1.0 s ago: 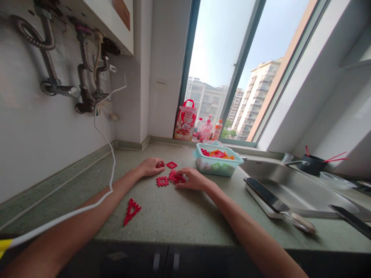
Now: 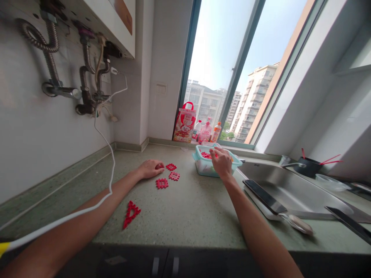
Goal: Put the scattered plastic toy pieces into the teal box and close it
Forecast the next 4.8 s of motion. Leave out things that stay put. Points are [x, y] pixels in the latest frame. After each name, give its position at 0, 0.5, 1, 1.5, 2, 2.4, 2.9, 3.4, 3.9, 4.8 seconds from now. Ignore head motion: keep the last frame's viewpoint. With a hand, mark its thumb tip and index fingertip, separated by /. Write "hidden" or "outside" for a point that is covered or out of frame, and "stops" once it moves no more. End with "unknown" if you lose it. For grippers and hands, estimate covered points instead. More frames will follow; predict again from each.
red triangular toy piece: [131, 213] [131, 213] [131, 213] [131, 213] [131, 213] [131, 213] [131, 213] [131, 213] [131, 213] [138, 207]
red square toy piece: [162, 184] [162, 184] [162, 184] [162, 184] [162, 184] [162, 184] [162, 184] [158, 188] [225, 142] hidden
red square toy piece: [171, 167] [171, 167] [171, 167] [171, 169] [173, 172] [178, 166] [217, 155] hidden hidden hidden
red square toy piece: [174, 176] [174, 176] [174, 176] [175, 178] [177, 174] [181, 167] [219, 156] hidden hidden hidden
red square toy piece: [159, 166] [166, 173] [180, 170] [180, 177] [179, 172] [181, 167] [219, 155] hidden hidden hidden
left hand: [164, 170]/[164, 170] [170, 178]/[172, 177] [166, 176]/[162, 173] [167, 173]/[169, 168] [168, 173]/[169, 164] [163, 165]/[165, 160] stops
right hand: [211, 150]/[210, 152] [176, 179]/[174, 178] [179, 175]/[177, 169] [177, 182]/[176, 178] [174, 178]/[174, 173] [181, 171]/[179, 167] [214, 149]/[214, 151] [161, 192]/[156, 186] [220, 148]/[222, 141] [144, 212]/[135, 209]

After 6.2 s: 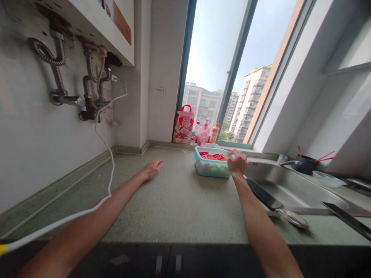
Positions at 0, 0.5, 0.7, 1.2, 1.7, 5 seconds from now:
teal plastic box: [213, 163] [199, 163] [176, 162] [169, 162] stops
clear lid with teal handle: [213, 147] [213, 147] [213, 147] [213, 147] [208, 150] [188, 154]
left hand: [162, 165]/[164, 163] [158, 155]/[161, 155] [148, 149]/[152, 148] [148, 154]/[151, 149] unknown
right hand: [229, 152]/[229, 152] [217, 158]/[216, 154] [195, 158]/[194, 154] [208, 164]/[211, 159] [210, 157]/[215, 154] [197, 159]/[187, 166]

